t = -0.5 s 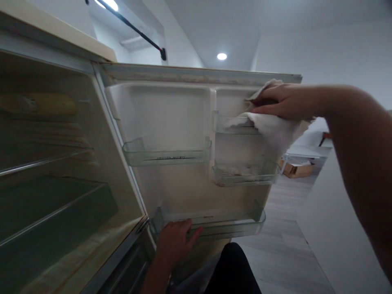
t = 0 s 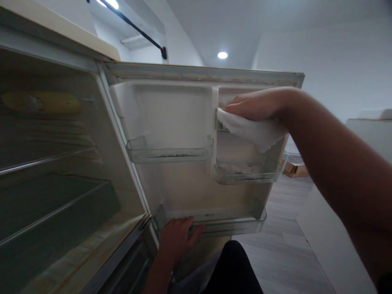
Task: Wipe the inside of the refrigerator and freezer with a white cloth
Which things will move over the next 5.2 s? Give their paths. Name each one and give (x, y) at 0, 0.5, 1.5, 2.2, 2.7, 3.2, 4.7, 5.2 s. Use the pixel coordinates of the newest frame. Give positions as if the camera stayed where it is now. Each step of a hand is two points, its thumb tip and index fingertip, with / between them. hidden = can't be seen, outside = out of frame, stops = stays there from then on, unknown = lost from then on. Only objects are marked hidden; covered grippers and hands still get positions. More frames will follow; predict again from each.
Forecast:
white cloth: hidden hidden (248, 125) (263, 127) (247, 129) (241, 121) (241, 126) (253, 121)
left hand: (201, 225)/(192, 228) (201, 224)/(192, 229) (205, 215)/(197, 222) (201, 224)/(193, 229) stops

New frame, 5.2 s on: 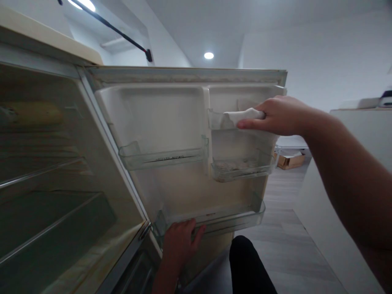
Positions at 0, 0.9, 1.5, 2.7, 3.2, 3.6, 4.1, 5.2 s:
white cloth: (244, 118) (226, 122) (223, 121) (218, 120) (211, 115) (215, 116) (233, 125) (213, 120)
left hand: (202, 225)/(195, 231) (200, 229)/(193, 234) (200, 231)/(193, 233) (203, 225)/(195, 230) (201, 226)/(195, 229) (201, 223)/(196, 227) (203, 221)/(198, 223) (202, 222)/(196, 226)
right hand: (239, 126)/(257, 127) (236, 140)/(230, 120) (221, 135)/(222, 109) (240, 145)/(215, 124) (223, 121)/(216, 113) (233, 121)/(228, 114) (242, 130)/(245, 114) (225, 121)/(221, 114)

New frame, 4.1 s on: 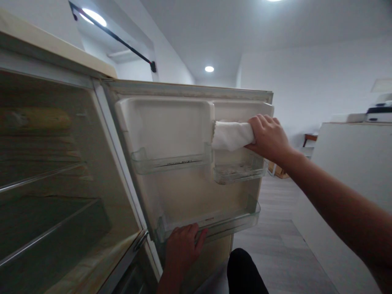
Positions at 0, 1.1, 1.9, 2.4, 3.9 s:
white cloth: (234, 136) (216, 131) hidden hidden (235, 230)
left hand: (203, 231)/(197, 233) (202, 232)/(196, 237) (201, 235)/(195, 238) (198, 243)/(191, 246) (210, 260)/(198, 226)
right hand: (243, 140)/(245, 126) (227, 133)/(223, 126) unknown

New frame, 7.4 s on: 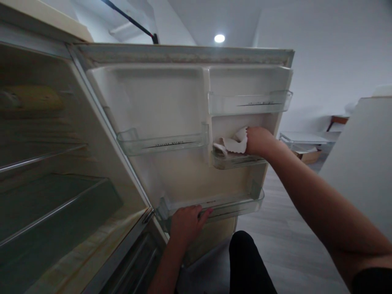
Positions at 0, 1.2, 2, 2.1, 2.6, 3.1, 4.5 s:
white cloth: hidden (229, 145) (233, 145) (234, 145) (239, 151) hidden (228, 168)

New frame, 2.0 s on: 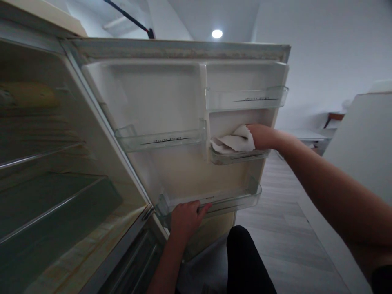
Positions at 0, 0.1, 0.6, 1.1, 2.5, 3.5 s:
white cloth: (231, 141) (232, 141) (237, 147) hidden (226, 164) (221, 210)
left hand: (210, 205)/(198, 214) (210, 205)/(198, 214) (209, 207)/(198, 215) (208, 206)/(198, 214) (207, 209)/(197, 217) (199, 212)/(198, 212)

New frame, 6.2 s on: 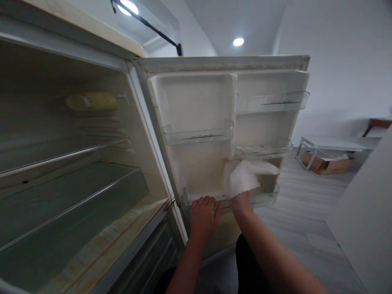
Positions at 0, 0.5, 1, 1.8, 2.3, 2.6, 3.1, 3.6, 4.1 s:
white cloth: hidden (183, 158) (196, 161) (222, 177) (240, 171) (210, 177) (209, 184) (242, 182) (194, 185)

